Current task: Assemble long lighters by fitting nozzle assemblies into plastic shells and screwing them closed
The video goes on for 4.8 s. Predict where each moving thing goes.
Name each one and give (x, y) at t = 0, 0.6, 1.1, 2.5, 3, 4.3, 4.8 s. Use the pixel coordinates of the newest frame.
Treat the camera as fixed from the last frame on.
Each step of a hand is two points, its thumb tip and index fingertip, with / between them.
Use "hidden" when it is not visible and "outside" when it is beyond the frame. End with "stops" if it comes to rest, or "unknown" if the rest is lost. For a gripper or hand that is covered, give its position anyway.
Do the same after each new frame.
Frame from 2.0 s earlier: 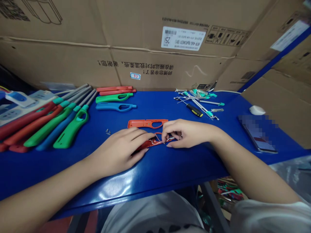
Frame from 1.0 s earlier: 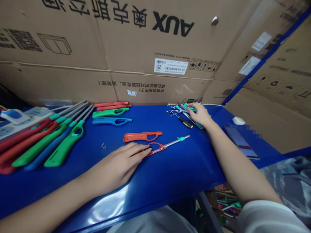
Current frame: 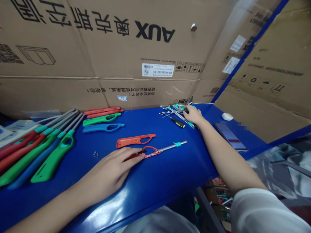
teal plastic trigger: hidden hidden (176, 105) (160, 129) (160, 126) (144, 151) (143, 152)
red lighter shell half with nozzle: (142, 155) (142, 154) (142, 154) (140, 156) (138, 156) (136, 157) (135, 157)
left hand: (129, 163)/(147, 157) (128, 163)/(147, 157) (129, 163)/(147, 157) (138, 160)/(141, 160) (136, 160)/(138, 160) (136, 160)/(139, 154) (137, 159)/(139, 152)
right hand: (184, 112)/(182, 109) (183, 112)/(181, 110) (175, 109)/(178, 108) (164, 130)/(164, 131) (163, 129)/(165, 129) (150, 151)/(149, 153) (149, 151)/(149, 154)

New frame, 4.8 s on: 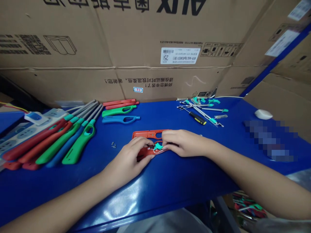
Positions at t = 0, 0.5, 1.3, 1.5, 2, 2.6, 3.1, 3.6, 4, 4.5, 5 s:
left hand: (153, 154)/(155, 147) (152, 154)/(156, 146) (153, 155)/(163, 146) (153, 157)/(163, 149) (153, 162)/(162, 147) (149, 156)/(160, 146) (145, 151)/(153, 142) (146, 157)/(154, 146) (146, 154)/(155, 148) (148, 154)/(156, 148) (150, 155)/(156, 148)
right hand: (165, 147)/(165, 150) (165, 148)/(166, 153) (166, 150)/(166, 153) (165, 156)/(160, 152) (164, 150)/(164, 151) (167, 152)/(168, 152) (180, 122)/(175, 120) (212, 104)/(209, 101) (204, 106)/(201, 101) (209, 102)/(206, 98) (220, 118)/(218, 117)

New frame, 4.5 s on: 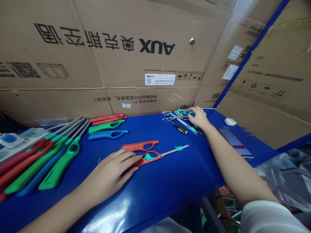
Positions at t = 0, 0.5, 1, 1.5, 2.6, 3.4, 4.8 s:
small clear gas tank: hidden (197, 124) (147, 146) (137, 158) (135, 150) (135, 155) (130, 156)
red lighter shell half with nozzle: (142, 161) (143, 160) (142, 160) (137, 163) (143, 161) (140, 162) (135, 163)
left hand: (136, 167)/(144, 160) (138, 167)/(144, 160) (141, 163)/(143, 146) (142, 165)/(146, 158) (134, 152)/(133, 163) (139, 156)/(139, 154) (137, 155)/(140, 153)
right hand: (189, 114)/(186, 111) (199, 128)/(197, 127) (149, 142)/(149, 138) (141, 154)/(139, 154) (144, 160)/(145, 146) (148, 163)/(146, 161) (143, 151)/(146, 153)

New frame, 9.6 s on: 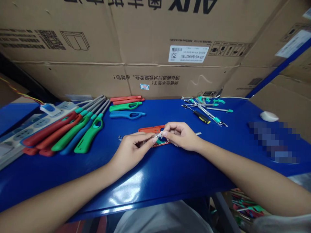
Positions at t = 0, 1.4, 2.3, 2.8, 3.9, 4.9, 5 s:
small clear gas tank: (153, 138) (152, 139) (147, 145) (149, 144) stops
left hand: (157, 140)/(160, 137) (157, 141)/(160, 138) (150, 145)/(150, 144) (150, 146)/(152, 145) (149, 146)/(152, 147) stops
right hand: (160, 134)/(165, 137) (159, 135)/(164, 139) (165, 121)/(166, 130) (163, 127)/(164, 132) (165, 151)/(152, 144) (163, 155)/(152, 144) (163, 153)/(152, 143)

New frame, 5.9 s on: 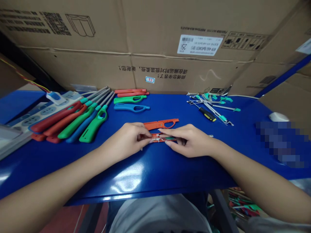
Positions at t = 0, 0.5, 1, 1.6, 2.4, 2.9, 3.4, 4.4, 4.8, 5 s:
left hand: (152, 139)/(155, 141) (153, 140)/(156, 141) (153, 139)/(156, 138) (153, 139)/(156, 138) (154, 139)/(155, 138) (162, 152)/(170, 141) (162, 150)/(167, 141) stops
right hand: (169, 143)/(158, 132) (168, 140)/(158, 133) (178, 129)/(172, 128) (182, 135)/(182, 137) (181, 137)/(179, 137) (181, 137)/(179, 137) (182, 137)/(179, 137) (177, 137)/(175, 140) (178, 139)/(176, 141) (176, 137)/(174, 140)

